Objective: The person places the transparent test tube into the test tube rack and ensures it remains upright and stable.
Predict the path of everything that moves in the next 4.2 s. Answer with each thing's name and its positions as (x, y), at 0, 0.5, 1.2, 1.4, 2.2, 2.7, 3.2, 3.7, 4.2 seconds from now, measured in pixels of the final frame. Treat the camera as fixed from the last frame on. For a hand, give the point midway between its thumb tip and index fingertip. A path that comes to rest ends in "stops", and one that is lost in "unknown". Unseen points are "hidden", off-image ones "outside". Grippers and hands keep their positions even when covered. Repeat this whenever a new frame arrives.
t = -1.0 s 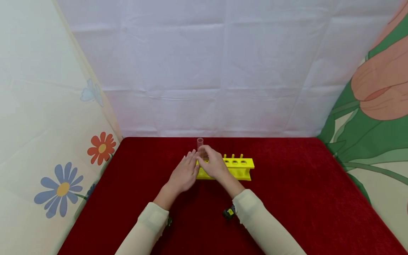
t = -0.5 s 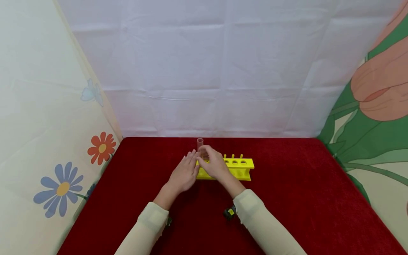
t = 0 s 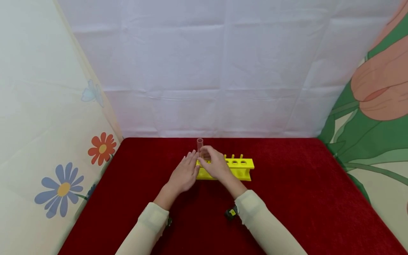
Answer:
right hand: (207, 154) (211, 155) (218, 156) (220, 156) (231, 158) (240, 157) (248, 158) (258, 160) (267, 162)

